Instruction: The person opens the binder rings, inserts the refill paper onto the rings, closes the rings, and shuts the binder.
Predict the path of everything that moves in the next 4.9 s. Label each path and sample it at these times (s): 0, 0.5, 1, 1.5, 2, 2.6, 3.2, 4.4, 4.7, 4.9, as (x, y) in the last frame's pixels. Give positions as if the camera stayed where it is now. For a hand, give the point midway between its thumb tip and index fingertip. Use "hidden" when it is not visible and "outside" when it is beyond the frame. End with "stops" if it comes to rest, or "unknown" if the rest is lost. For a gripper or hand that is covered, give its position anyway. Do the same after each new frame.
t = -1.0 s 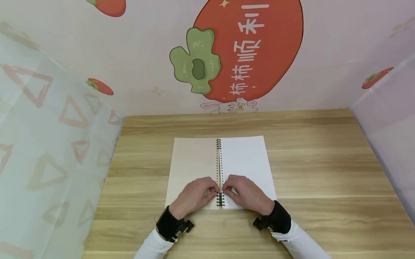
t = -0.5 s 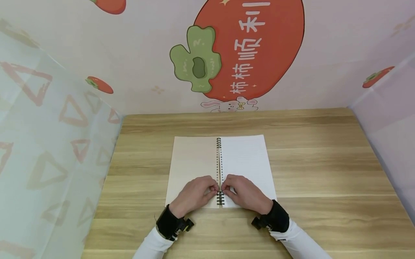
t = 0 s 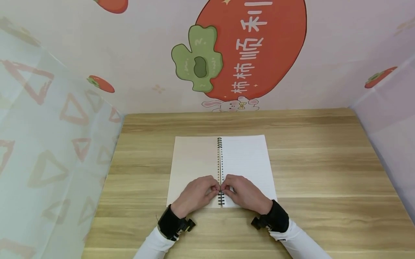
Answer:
left hand: (215, 193) (216, 193) (216, 201) (215, 206) (215, 206) (215, 205) (186, 172) (169, 164) (172, 160) (178, 158)
right hand: (218, 193) (219, 192) (223, 199) (222, 207) (222, 205) (222, 205) (238, 186) (252, 178) stops

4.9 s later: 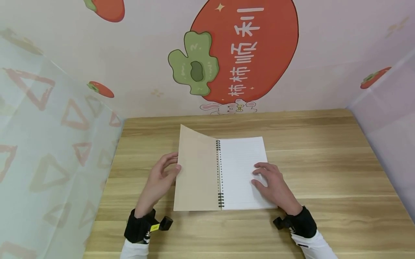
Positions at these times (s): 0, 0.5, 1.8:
left hand: (176, 160) (198, 157) unknown

